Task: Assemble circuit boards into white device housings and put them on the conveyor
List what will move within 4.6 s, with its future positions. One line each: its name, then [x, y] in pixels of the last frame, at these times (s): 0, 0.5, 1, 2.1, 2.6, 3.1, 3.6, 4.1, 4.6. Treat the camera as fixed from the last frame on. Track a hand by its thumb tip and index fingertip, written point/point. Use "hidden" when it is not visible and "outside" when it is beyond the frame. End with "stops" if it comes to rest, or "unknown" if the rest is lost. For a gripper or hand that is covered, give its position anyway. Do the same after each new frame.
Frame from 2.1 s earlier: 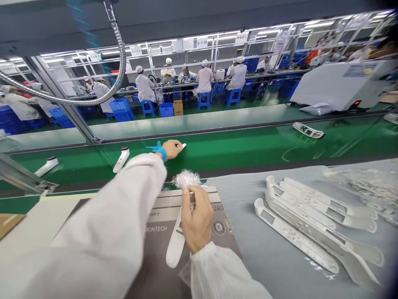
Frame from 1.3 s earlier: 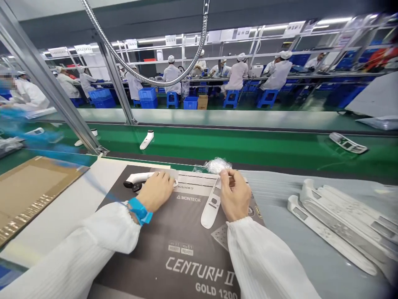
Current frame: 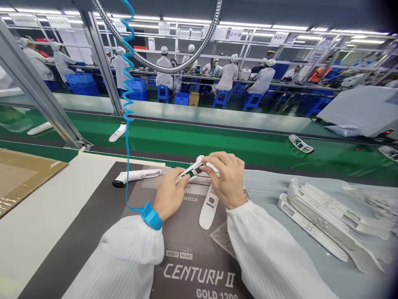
white device body with circuit board: [192, 168] [178, 163] [187, 167] [225, 168] [215, 175] [189, 175] [165, 136] [124, 134] [124, 134]
white device body with circuit board: [300, 144] [300, 144] [300, 144] [300, 144] [300, 144] [300, 144] [300, 144] [300, 144] [236, 137]
white front cover with window: [311, 228] [311, 228] hidden [219, 176] [208, 182] [191, 175] [165, 136] [124, 134] [124, 134]
left hand: [186, 174]/[188, 175] [179, 167]/[180, 174] [189, 165]/[187, 173] [206, 185]/[207, 173] [207, 187]/[199, 171] [198, 175]/[185, 171] [159, 146]/[162, 139] [181, 177]/[182, 164] [181, 177]/[186, 177]
right hand: [209, 164]/[207, 164] [219, 164]/[219, 167] unknown

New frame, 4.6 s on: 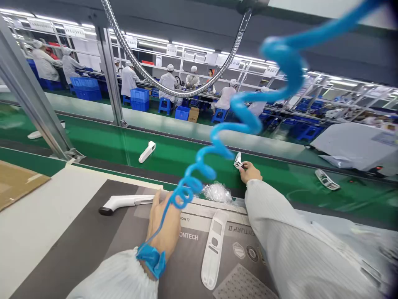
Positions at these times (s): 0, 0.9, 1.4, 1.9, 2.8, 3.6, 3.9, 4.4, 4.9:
white device body with circuit board: [239, 162] [208, 266] [188, 211] [192, 207] [188, 207] outside outside [250, 251] [226, 233]
white front cover with window: hidden hidden hidden [353, 285] outside outside [313, 287] [242, 248] [218, 231]
left hand: [180, 205]/[185, 205] [206, 219]/[207, 215] [183, 196]/[182, 197] [186, 196]/[180, 198] [189, 193]/[186, 200] outside [267, 268]/[267, 247] [236, 248]/[217, 229] [230, 227]/[225, 207]
right hand: [240, 168]/[241, 164] [218, 209]/[215, 204] [224, 192]/[223, 195] [347, 269]/[345, 272] outside/[334, 297] outside/[300, 283] [302, 262]/[284, 230] [247, 197]/[237, 213] [229, 208]/[215, 210]

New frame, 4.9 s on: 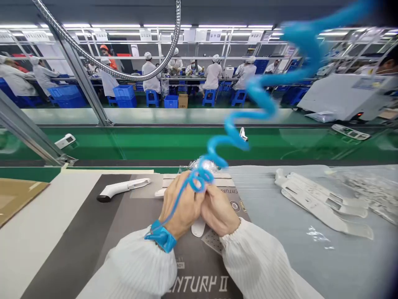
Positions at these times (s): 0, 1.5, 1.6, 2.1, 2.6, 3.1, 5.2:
white device body with circuit board: [192, 186] [133, 149] [133, 149] [133, 149] [133, 149] [133, 149] hidden
white device body with circuit board: [123, 188] [192, 187] [191, 188] [182, 186] [165, 175] [168, 176] [359, 236]
white front cover with window: [198, 226] [198, 226] [198, 226] [198, 226] [229, 150] [180, 223] [180, 223]
white front cover with window: [193, 189] [133, 149] [133, 149] [133, 149] [133, 149] [133, 149] hidden
left hand: [206, 186]/[203, 173] [200, 201]/[199, 187] [194, 193]/[196, 194] [180, 188]/[184, 184] [169, 177]/[167, 181] [172, 178]/[171, 182] [330, 243]/[333, 239]
right hand: [204, 172]/[194, 177] [206, 174]/[205, 170] [199, 180]/[198, 171] [193, 183]/[194, 188] [233, 167]/[234, 167] [273, 168]/[270, 167] outside

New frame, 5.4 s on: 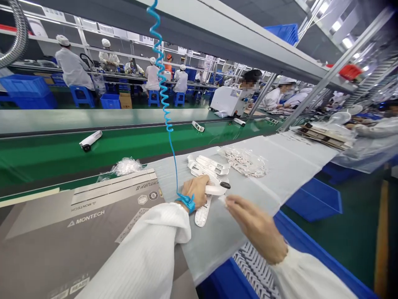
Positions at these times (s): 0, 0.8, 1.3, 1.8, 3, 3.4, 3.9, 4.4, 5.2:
white device body with circuit board: [215, 189] [95, 198] [32, 165] [58, 150] outside stops
white device body with circuit board: [91, 140] [91, 140] [91, 140] [25, 149] hidden [86, 195] [102, 192] [89, 197] [29, 184]
white front cover with window: [202, 211] [202, 211] [202, 211] [202, 211] [107, 216] [118, 194] [125, 192] [114, 198] [70, 180]
left hand: [205, 192]/[211, 189] [95, 201]/[92, 198] [44, 176]/[37, 179] [59, 159]/[53, 155] outside [99, 197]/[103, 187] [106, 205]/[108, 183] [108, 206]/[100, 193] [73, 182]/[68, 183]
right hand: [231, 210]/[223, 204] [192, 212]/[190, 206] [178, 224]/[169, 219] unknown

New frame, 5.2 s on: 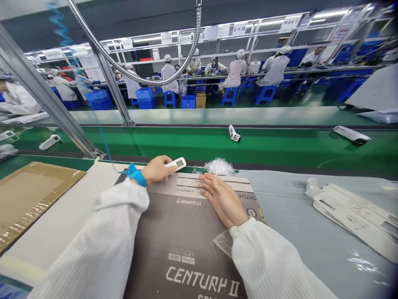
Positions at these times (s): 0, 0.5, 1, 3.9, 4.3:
white device body with circuit board: [175, 164] [174, 143] [163, 140] hidden [110, 142]
white device body with circuit board: [234, 133] [234, 133] [234, 133] [178, 170] [190, 170]
white front cover with window: [177, 164] [174, 143] [163, 140] hidden [110, 142]
white front cover with window: hidden hidden hidden [333, 233] [275, 209]
left hand: [180, 167]/[175, 166] [171, 139]/[174, 146] [173, 140]/[169, 138] [189, 173]/[186, 175] [189, 168]/[193, 175]
right hand: [212, 175]/[206, 175] [213, 175]/[205, 178] [211, 175]/[203, 182] [319, 222]/[330, 226] [267, 196]/[281, 200]

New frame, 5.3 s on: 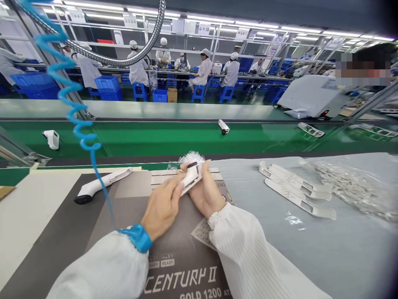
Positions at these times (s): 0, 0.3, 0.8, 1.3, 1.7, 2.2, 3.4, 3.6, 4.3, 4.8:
white device body with circuit board: [190, 177] [196, 192] [195, 193] [176, 184] [176, 181] [167, 190] [131, 142] [127, 138] [110, 140] [110, 140]
white device body with circuit board: [223, 127] [223, 127] [223, 127] [223, 127] [223, 127] [223, 127] [223, 127] [223, 127] [177, 125] [154, 201]
white front cover with window: [193, 182] [199, 197] [197, 197] [177, 187] [178, 184] [165, 189] [131, 142] [127, 138] [110, 140] [110, 140]
left hand: [184, 186]/[186, 174] [191, 204]/[191, 189] [195, 208]/[182, 193] [184, 185]/[180, 171] [184, 181]/[180, 169] [159, 166]/[173, 192] [137, 139]/[134, 142] [140, 133]/[135, 132] [167, 134]/[163, 135] [172, 186]/[167, 170]
right hand: [205, 161]/[188, 166] [207, 163]/[198, 176] [204, 164]/[198, 177] [183, 170]/[173, 174] [185, 168]/[174, 173] [181, 173]/[175, 170] [183, 171]/[184, 166] [182, 173]/[182, 167] [192, 173]/[191, 162] [185, 174]/[183, 170]

